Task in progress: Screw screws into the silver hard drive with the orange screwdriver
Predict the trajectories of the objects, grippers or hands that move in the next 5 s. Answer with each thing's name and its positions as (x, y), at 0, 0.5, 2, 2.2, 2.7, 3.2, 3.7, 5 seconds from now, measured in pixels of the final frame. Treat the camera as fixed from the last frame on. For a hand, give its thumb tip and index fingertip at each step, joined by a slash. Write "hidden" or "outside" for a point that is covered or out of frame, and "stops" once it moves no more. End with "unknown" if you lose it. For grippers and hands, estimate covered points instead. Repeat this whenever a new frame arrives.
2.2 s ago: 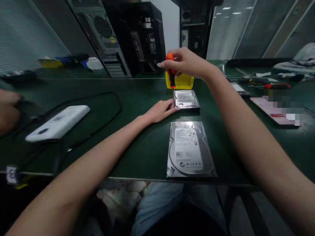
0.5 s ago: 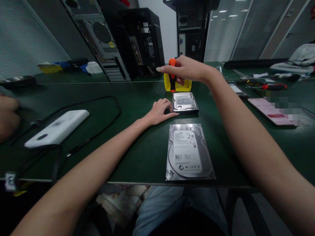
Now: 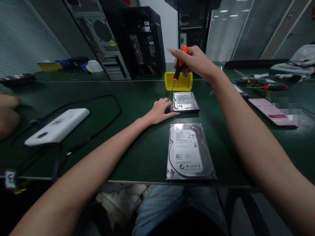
orange and black screwdriver: (178, 72) (186, 83) (196, 76) (197, 76) (201, 75) (209, 75) (208, 75) (193, 80)
silver hard drive: (185, 102) (185, 102) (192, 105) stops
left hand: (179, 114)/(172, 112) (178, 114)/(172, 113) (182, 94)/(187, 91) (182, 96)/(188, 93) (189, 85)/(195, 91) (197, 91)/(201, 92) (173, 89)/(175, 89) (170, 96)/(169, 95)
right hand: (170, 48)/(178, 65) (188, 85)/(189, 83) (203, 77)/(200, 77) (203, 78)/(201, 77) (206, 78)/(204, 77) (214, 79)/(212, 77) (212, 78)/(211, 77) (200, 80)/(199, 82)

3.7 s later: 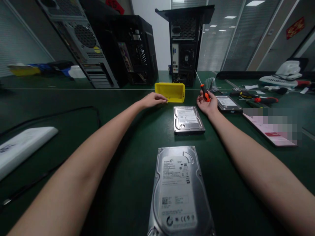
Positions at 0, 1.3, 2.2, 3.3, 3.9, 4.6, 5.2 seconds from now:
orange and black screwdriver: (203, 88) (187, 94) (190, 95) (200, 97) stops
left hand: (166, 103)/(168, 102) (163, 109)/(162, 109) (163, 109)/(160, 109) (162, 108)/(161, 108) (171, 108)/(170, 109) (171, 109)/(171, 110) (169, 109)/(170, 110)
right hand: (207, 91)/(206, 91) (195, 94)/(194, 95) (196, 90)/(196, 93) (204, 90)/(202, 94) (204, 89)/(203, 94) stops

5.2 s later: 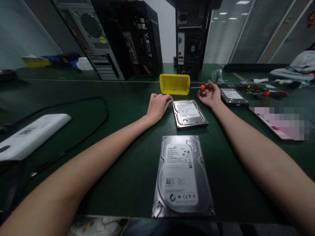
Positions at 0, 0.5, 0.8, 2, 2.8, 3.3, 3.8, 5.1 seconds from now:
left hand: (172, 100)/(173, 101) (172, 100)/(173, 102) (172, 100)/(173, 102) (172, 100)/(172, 100) (171, 100)/(171, 100) (173, 104)/(180, 103) (172, 103)/(177, 95) (175, 101)/(174, 95)

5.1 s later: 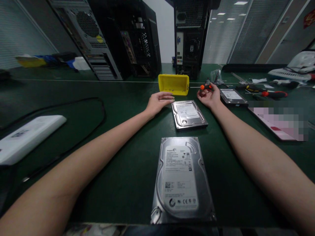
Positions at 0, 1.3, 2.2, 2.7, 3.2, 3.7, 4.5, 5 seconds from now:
left hand: (174, 102)/(173, 96) (173, 102)/(174, 96) (171, 100)/(170, 93) (171, 106)/(174, 105) (171, 103)/(172, 102) (173, 102)/(175, 102) stops

